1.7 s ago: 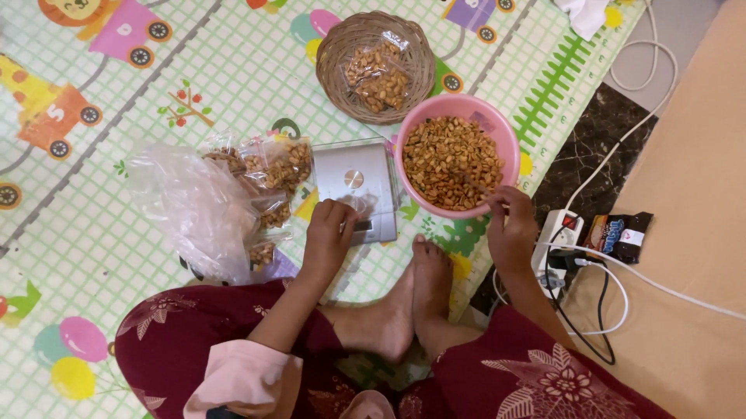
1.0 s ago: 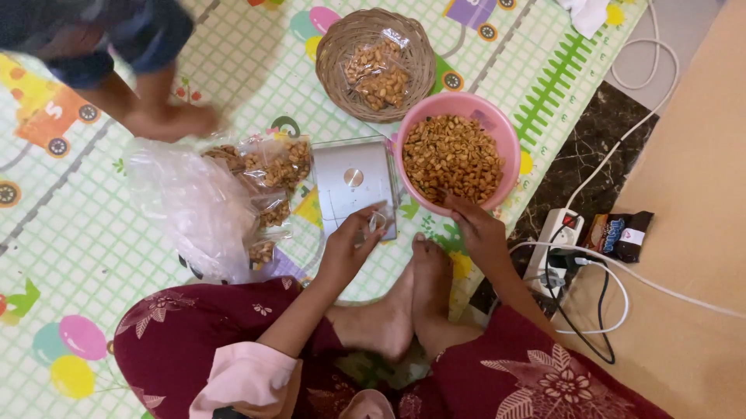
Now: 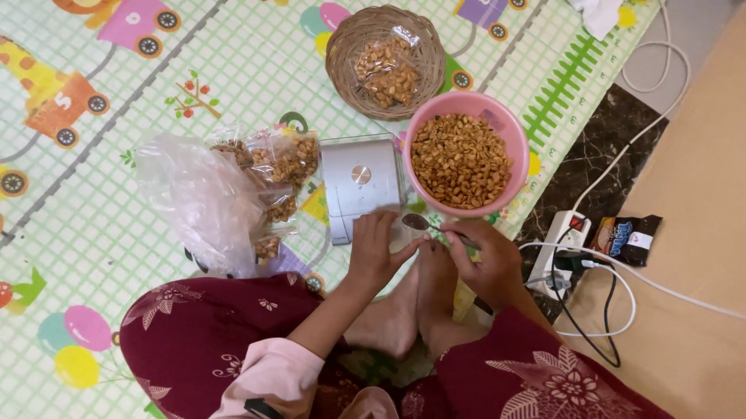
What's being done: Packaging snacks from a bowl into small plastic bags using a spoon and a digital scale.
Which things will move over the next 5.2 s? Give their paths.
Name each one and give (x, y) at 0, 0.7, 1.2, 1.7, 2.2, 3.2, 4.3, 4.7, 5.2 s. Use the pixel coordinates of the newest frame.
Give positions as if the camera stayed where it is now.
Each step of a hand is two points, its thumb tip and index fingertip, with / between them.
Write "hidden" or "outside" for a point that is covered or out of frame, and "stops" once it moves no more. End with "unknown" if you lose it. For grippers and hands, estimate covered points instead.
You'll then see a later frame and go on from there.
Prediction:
metal spoon: (438, 230) (429, 232) (435, 223) (436, 224) (502, 196) (497, 187) (462, 203) (473, 199) (450, 213)
left hand: (425, 236)/(399, 209) (423, 249)/(407, 219) (418, 256)/(407, 212) (410, 246)/(400, 212) (399, 237)/(381, 204) (383, 224)/(390, 209) (400, 246)/(396, 211) (400, 246)/(393, 214) (410, 245)/(393, 205)
right hand: (446, 233)/(447, 222) (443, 233)/(437, 228) (458, 220)/(452, 218) (455, 218)/(455, 213) (512, 190)/(510, 184) (519, 190)/(508, 188) (477, 206)/(472, 201) (496, 202)/(486, 199) (487, 203)/(470, 206)

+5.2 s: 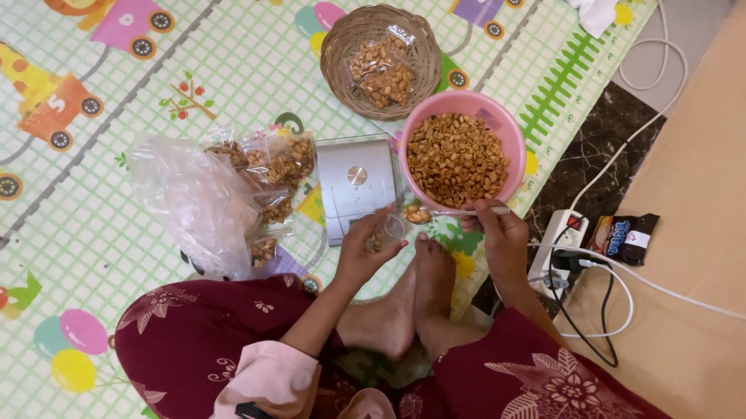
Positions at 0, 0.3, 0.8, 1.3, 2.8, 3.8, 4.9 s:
metal spoon: (448, 213) (432, 229) (482, 192) (492, 188) (499, 194) (498, 191) (483, 195)
small clear plastic bag: (386, 233) (392, 235) (362, 191) (358, 186) (358, 186) (361, 210) (363, 208)
left hand: (408, 245)/(390, 206) (415, 246)/(400, 205) (366, 205)/(349, 181) (361, 217)/(320, 184) (356, 218)/(318, 181) (375, 218)/(329, 185) (376, 219)/(334, 187)
right hand: (485, 203)/(467, 206) (444, 228)/(439, 226) (505, 196)/(497, 195) (501, 194)/(494, 184) (512, 197)/(501, 190) (522, 196)/(511, 192) (509, 200)/(498, 194)

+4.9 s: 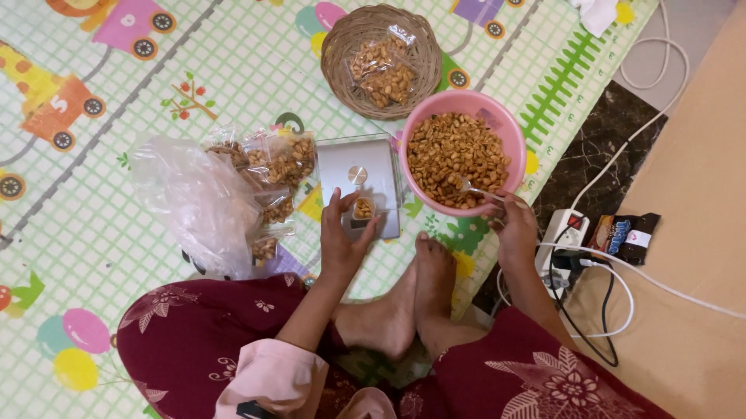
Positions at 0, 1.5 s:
metal spoon: (485, 193) (497, 180)
small clear plastic bag: (364, 207) (363, 175)
left hand: (377, 219)/(335, 186) (377, 186)/(337, 152)
right hand: (511, 199)/(500, 192) (516, 195)/(514, 182)

